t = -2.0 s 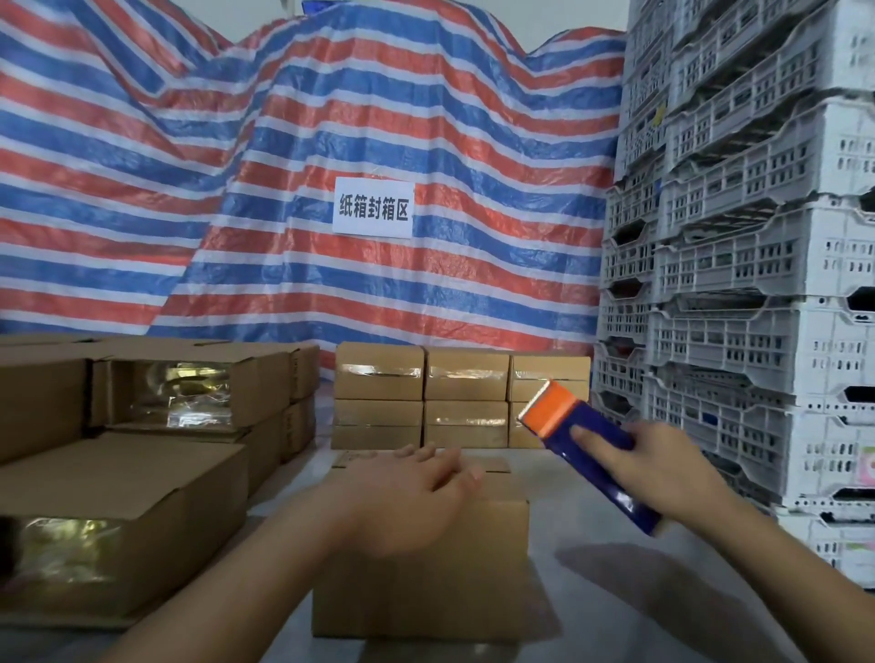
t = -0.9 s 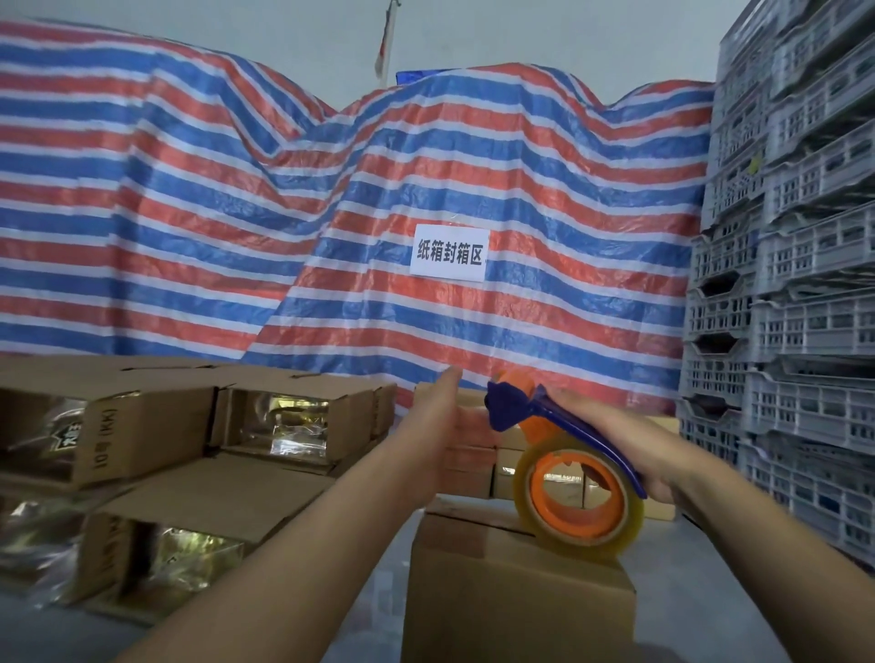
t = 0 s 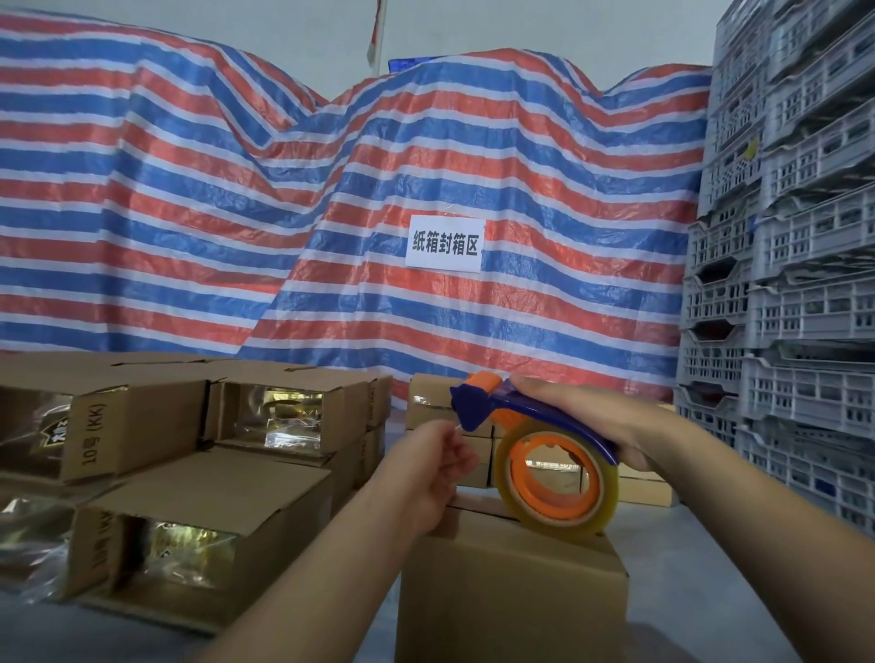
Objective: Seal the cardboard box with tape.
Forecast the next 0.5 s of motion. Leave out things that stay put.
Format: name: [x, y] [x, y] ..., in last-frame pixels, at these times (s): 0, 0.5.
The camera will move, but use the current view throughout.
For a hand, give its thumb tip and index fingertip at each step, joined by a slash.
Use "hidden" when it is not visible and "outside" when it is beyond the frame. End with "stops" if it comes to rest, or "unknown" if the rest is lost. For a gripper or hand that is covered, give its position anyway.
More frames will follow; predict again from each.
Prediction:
blue and orange tape dispenser: [543, 458] [587, 470]
left hand: [460, 435]/[469, 443] [443, 450]/[449, 452]
right hand: [511, 376]/[511, 419] [521, 411]/[519, 429]

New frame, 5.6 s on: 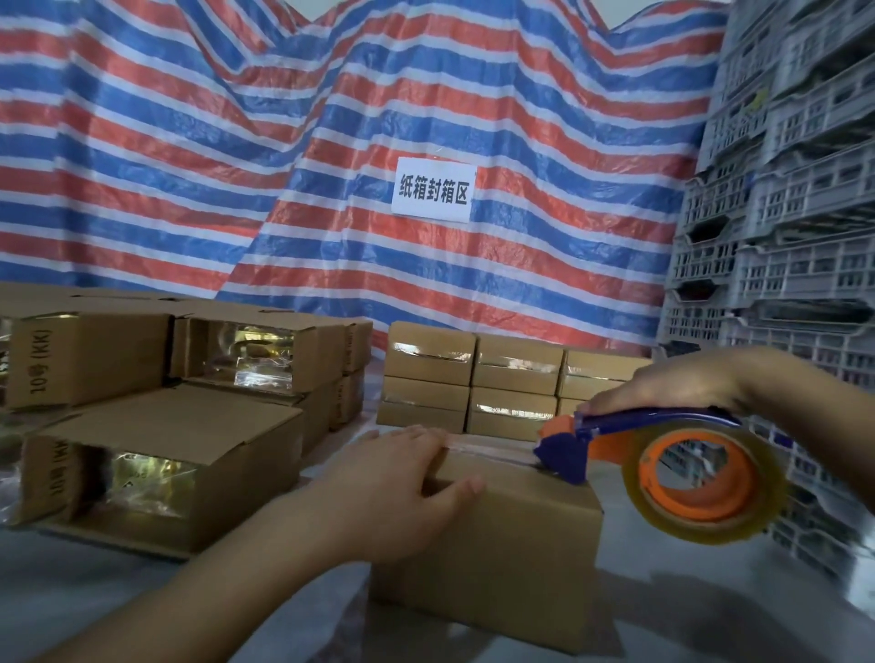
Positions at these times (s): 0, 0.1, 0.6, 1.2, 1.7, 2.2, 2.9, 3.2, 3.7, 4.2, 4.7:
blue and orange tape dispenser: [670, 465] [666, 471] [670, 464] [703, 517] [745, 521] [717, 542] [745, 568] stops
left hand: [483, 482]/[458, 420] [513, 473]/[471, 389] [590, 539]/[549, 447] [628, 538]/[590, 438] [622, 544]/[606, 452] [624, 548]/[603, 462] [626, 545]/[603, 468] [630, 549]/[598, 429] [436, 399]/[438, 389] [391, 430]/[397, 456] [420, 495]/[412, 449]
right hand: [581, 413]/[595, 439] [581, 411]/[593, 438] [597, 400]/[624, 442] [634, 444]/[657, 488] [655, 466]/[718, 504] [676, 508]/[735, 496] [675, 447]/[708, 464] [601, 362]/[576, 378] [578, 390]/[561, 414] [589, 452]/[544, 489] [566, 501]/[576, 453]

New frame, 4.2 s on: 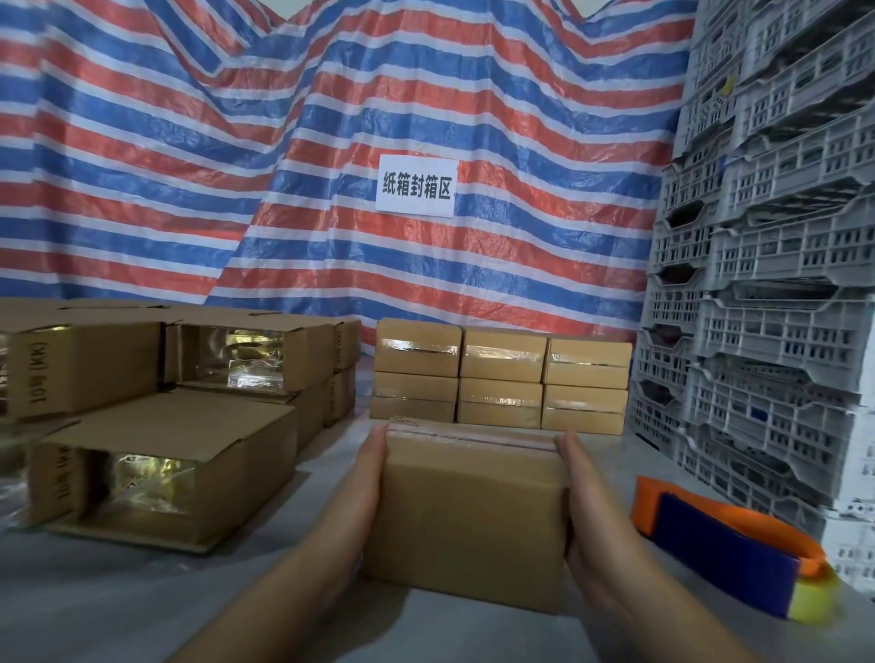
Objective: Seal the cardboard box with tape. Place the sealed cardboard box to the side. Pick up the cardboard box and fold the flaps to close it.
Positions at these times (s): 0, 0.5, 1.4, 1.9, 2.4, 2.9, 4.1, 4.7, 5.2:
small brown cardboard box: [468, 514] [468, 512] [444, 463] [417, 417] [415, 410] [414, 392] stops
small brown cardboard box: [71, 360] [71, 360] [71, 360] [71, 360] [71, 360] [71, 360] [71, 360] [92, 375] [159, 322]
left hand: [378, 420]/[386, 446] [405, 477]/[398, 438] [387, 412]/[388, 427] [370, 383]/[367, 408] [365, 381]/[367, 406] [382, 361]/[392, 382] [126, 292]/[135, 245] outside/[24, 311] [91, 220]/[83, 236]
right hand: [562, 431]/[523, 468] [535, 474]/[549, 433] [500, 432]/[490, 455] [450, 395]/[459, 409] [443, 383]/[451, 403] [470, 389]/[462, 406] [201, 339]/[210, 308] outside/[96, 292] [108, 233]/[133, 213]

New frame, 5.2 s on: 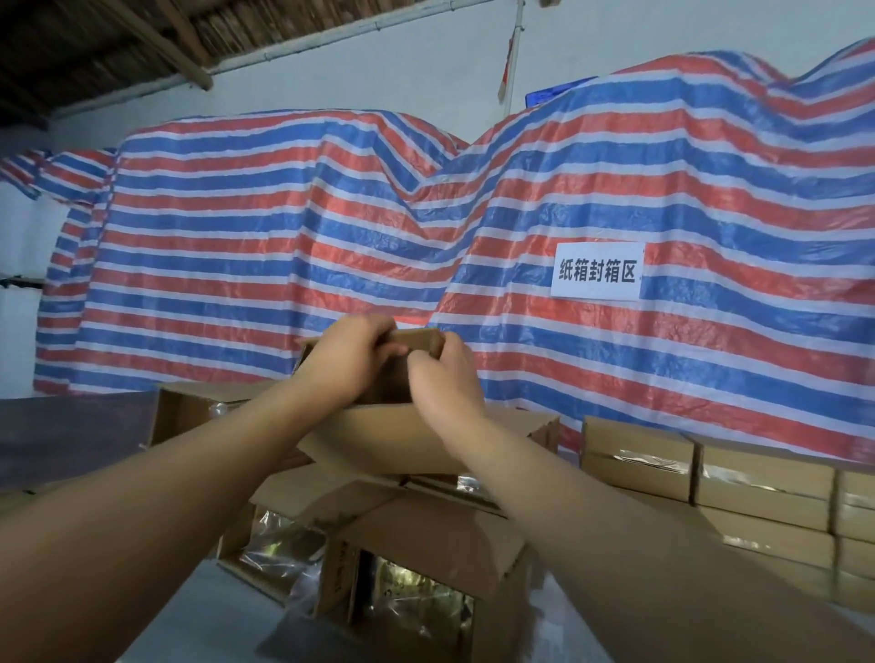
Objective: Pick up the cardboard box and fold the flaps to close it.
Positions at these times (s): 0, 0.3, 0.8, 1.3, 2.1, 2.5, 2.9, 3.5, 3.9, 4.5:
small brown cardboard box: [383, 407] [495, 432] [720, 651] outside outside outside outside outside outside outside
left hand: [398, 340]/[392, 354] [544, 348]/[537, 355] [836, 533]/[800, 536] outside/[862, 558] [738, 551]/[724, 573] [688, 515]/[736, 556] [655, 521]/[738, 580] [718, 587]/[749, 624] [731, 598]/[673, 526] [707, 573]/[717, 584]
right hand: [411, 352]/[423, 331] [575, 364]/[562, 346] outside outside outside outside outside outside outside outside

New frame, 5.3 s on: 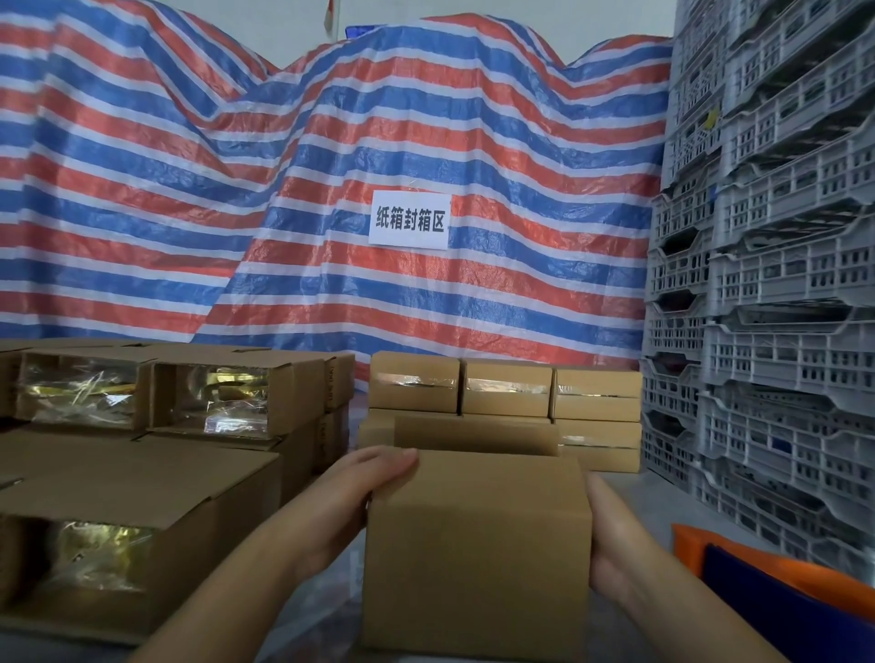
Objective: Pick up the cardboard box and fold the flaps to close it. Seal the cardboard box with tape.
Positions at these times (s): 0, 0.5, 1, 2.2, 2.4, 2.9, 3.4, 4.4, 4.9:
blue and orange tape dispenser: [779, 595] [779, 595] [779, 595] [779, 595] [779, 595] [779, 595] [773, 607] [552, 405] [526, 414]
left hand: [415, 457]/[430, 463] [417, 474]/[424, 471] [421, 479]/[387, 388] [546, 535]/[513, 443] [541, 539]/[512, 452] [540, 534]/[513, 450] [544, 535]/[511, 451] [539, 444]/[502, 439] [384, 362]/[442, 406]
right hand: [546, 459]/[519, 487] [522, 477]/[513, 466] [524, 484]/[531, 425] [533, 473]/[525, 470] [530, 472]/[524, 472] [659, 490]/[729, 523] [707, 564]/[761, 585] [546, 332]/[521, 371] [503, 339]/[495, 359]

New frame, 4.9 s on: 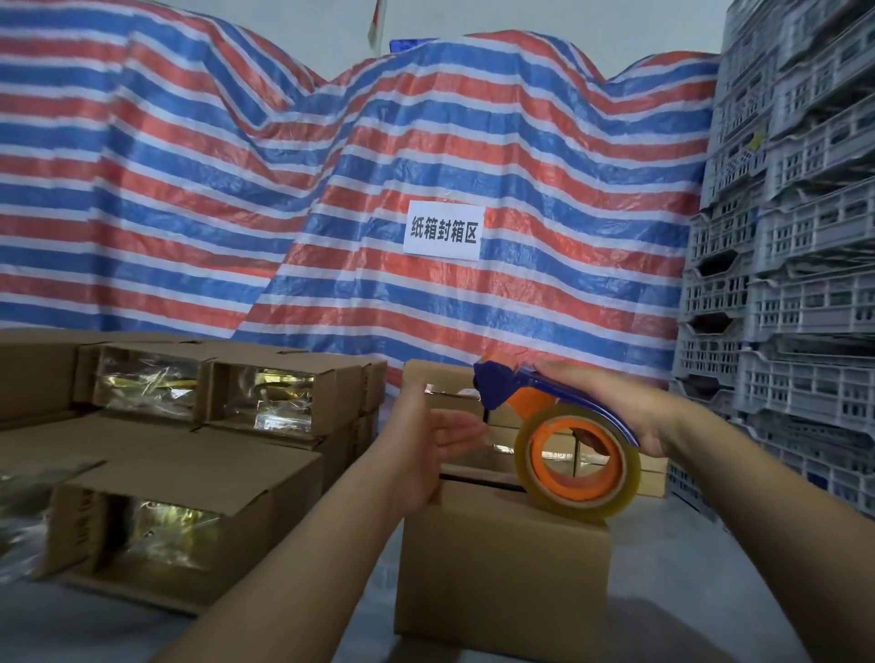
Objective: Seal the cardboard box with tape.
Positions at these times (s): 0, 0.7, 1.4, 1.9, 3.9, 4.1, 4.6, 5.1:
blue and orange tape dispenser: [563, 440] [549, 440] [557, 442] [532, 442] [506, 448] [508, 445] [574, 452] [594, 449]
left hand: [425, 378]/[477, 421] [472, 393]/[472, 398] [436, 434]/[441, 434] [392, 450]/[402, 454] [439, 460]/[450, 460] [440, 461]/[431, 446] [427, 449]/[435, 442] [505, 511]/[475, 463]
right hand: [540, 365]/[530, 381] [517, 369]/[512, 394] [517, 382]/[520, 403] [470, 392]/[489, 410] [451, 410]/[471, 422] [451, 404]/[478, 424] [503, 425]/[534, 436] [518, 409]/[545, 432]

